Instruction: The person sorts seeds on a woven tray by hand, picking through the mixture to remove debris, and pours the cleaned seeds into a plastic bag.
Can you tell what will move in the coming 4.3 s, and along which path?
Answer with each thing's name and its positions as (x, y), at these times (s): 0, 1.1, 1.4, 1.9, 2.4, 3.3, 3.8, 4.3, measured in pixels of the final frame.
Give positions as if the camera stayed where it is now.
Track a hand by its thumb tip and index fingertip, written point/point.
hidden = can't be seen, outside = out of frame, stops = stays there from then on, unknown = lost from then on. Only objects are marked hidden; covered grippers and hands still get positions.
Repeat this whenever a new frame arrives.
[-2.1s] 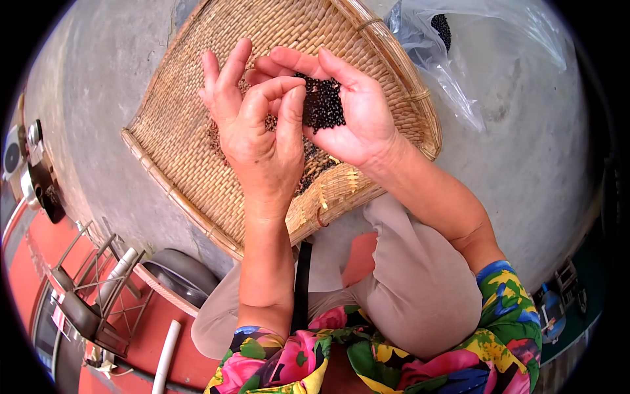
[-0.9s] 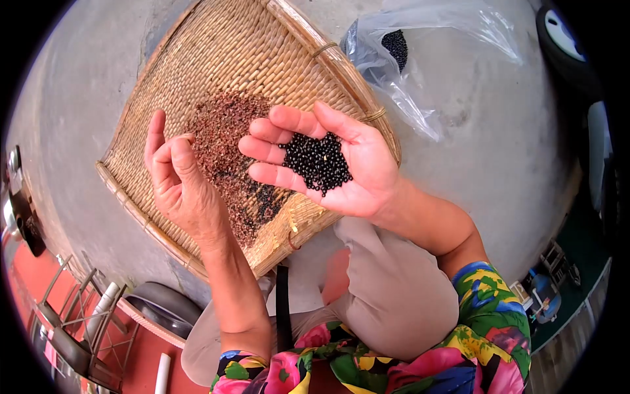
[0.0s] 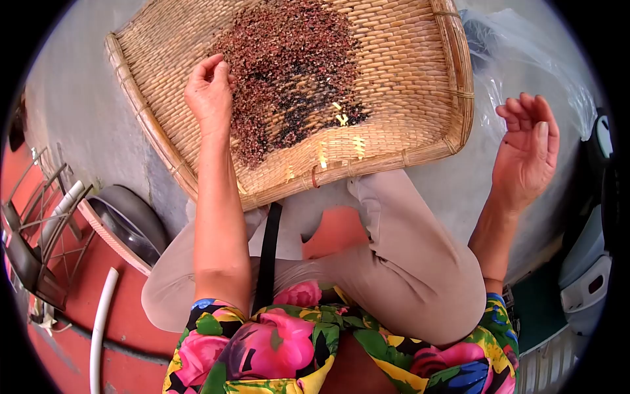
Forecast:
left hand: (236, 61)/(238, 56) (240, 48)/(242, 42) (261, 47)/(263, 38) (254, 68)/(250, 50) (260, 77)/(260, 56) (281, 129)/(277, 110) (294, 127)/(289, 109) (252, 91)/(251, 81)
right hand: (514, 116)/(500, 85) (298, 24)/(289, 16) (287, 43)/(277, 35) (309, 51)/(302, 42) (309, 56)/(300, 50) (340, 92)/(331, 84) (321, 120)/(312, 105) (278, 81)/(277, 67)

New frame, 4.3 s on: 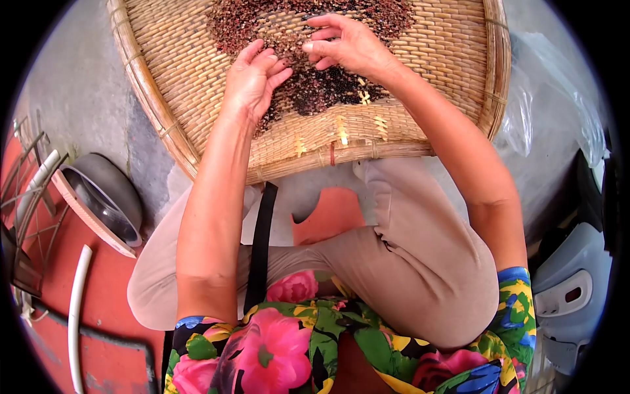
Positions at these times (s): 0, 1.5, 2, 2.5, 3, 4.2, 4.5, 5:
handful of black seeds mixed with brown husks: hidden (317, 90) outside outside outside outside outside outside
left hand: (271, 52)/(271, 41) (296, 51)/(330, 46) unknown
right hand: (307, 44)/(305, 31) (374, 85)/(354, 63) unknown

